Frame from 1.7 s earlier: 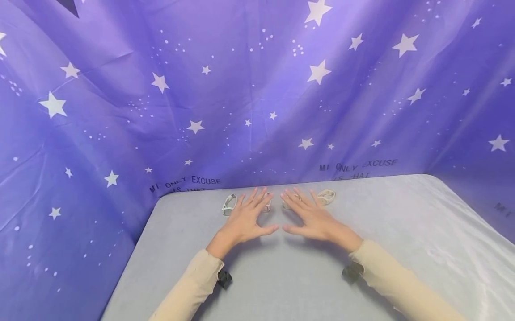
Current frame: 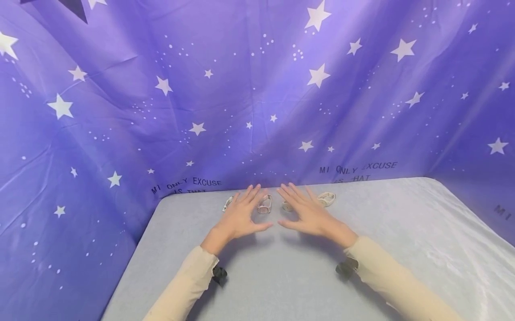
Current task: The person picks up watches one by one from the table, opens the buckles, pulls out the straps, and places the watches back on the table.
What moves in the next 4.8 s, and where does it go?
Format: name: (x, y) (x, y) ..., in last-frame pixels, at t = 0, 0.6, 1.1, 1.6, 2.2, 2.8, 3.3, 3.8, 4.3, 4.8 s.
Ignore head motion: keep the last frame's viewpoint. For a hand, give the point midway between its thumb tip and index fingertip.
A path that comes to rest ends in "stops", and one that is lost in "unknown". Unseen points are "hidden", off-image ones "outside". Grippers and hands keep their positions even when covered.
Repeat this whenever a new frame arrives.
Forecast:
left hand: (272, 207) (245, 196) (226, 200) (225, 205) (226, 206) stops
right hand: (282, 205) (260, 195) (245, 195) (240, 202) unknown

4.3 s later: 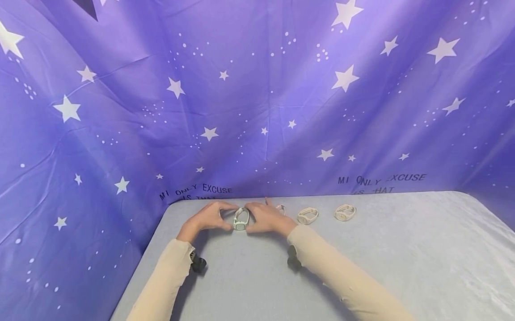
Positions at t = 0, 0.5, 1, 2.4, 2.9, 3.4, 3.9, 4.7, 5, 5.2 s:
pale mint green wristwatch: (241, 219) (241, 219) (241, 215) (300, 211) (299, 217) (299, 212) (301, 207) (302, 211) (300, 215) (299, 217)
left hand: (237, 219) (239, 218) (241, 215) (295, 213) (297, 217) (299, 207) (300, 209) (306, 214) (304, 218) (304, 219)
right hand: (249, 220) (248, 219) (248, 213) (309, 211) (309, 215) (307, 205) (306, 210) (306, 209) (307, 212) (308, 214)

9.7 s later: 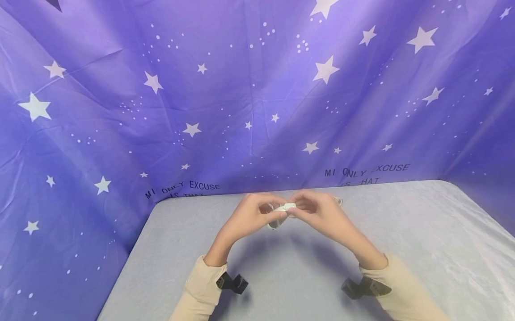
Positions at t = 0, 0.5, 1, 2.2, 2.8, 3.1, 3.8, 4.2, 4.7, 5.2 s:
right hand: (292, 210) (293, 209) (294, 210) (301, 198) (303, 197) (302, 198) stops

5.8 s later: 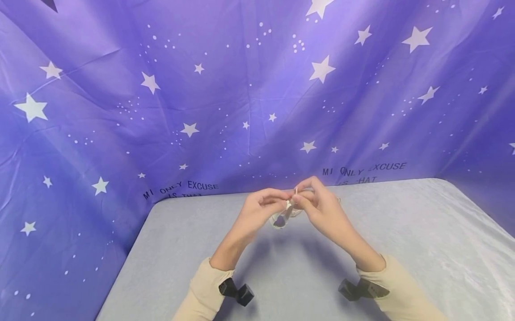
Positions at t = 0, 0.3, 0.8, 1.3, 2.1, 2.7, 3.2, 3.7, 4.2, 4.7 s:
pale mint green wristwatch: (283, 213) (283, 212) (283, 211) (282, 212) (282, 212) (281, 210) (284, 209) (286, 208) (284, 200) (285, 202)
left hand: (292, 202) (290, 200) (289, 202) (290, 203) (284, 204) (282, 201) (288, 201) (289, 201) (285, 192) (286, 195)
right hand: (299, 197) (301, 196) (301, 195) (300, 197) (298, 194) (287, 205) (290, 203) (291, 201) (289, 193) (293, 196)

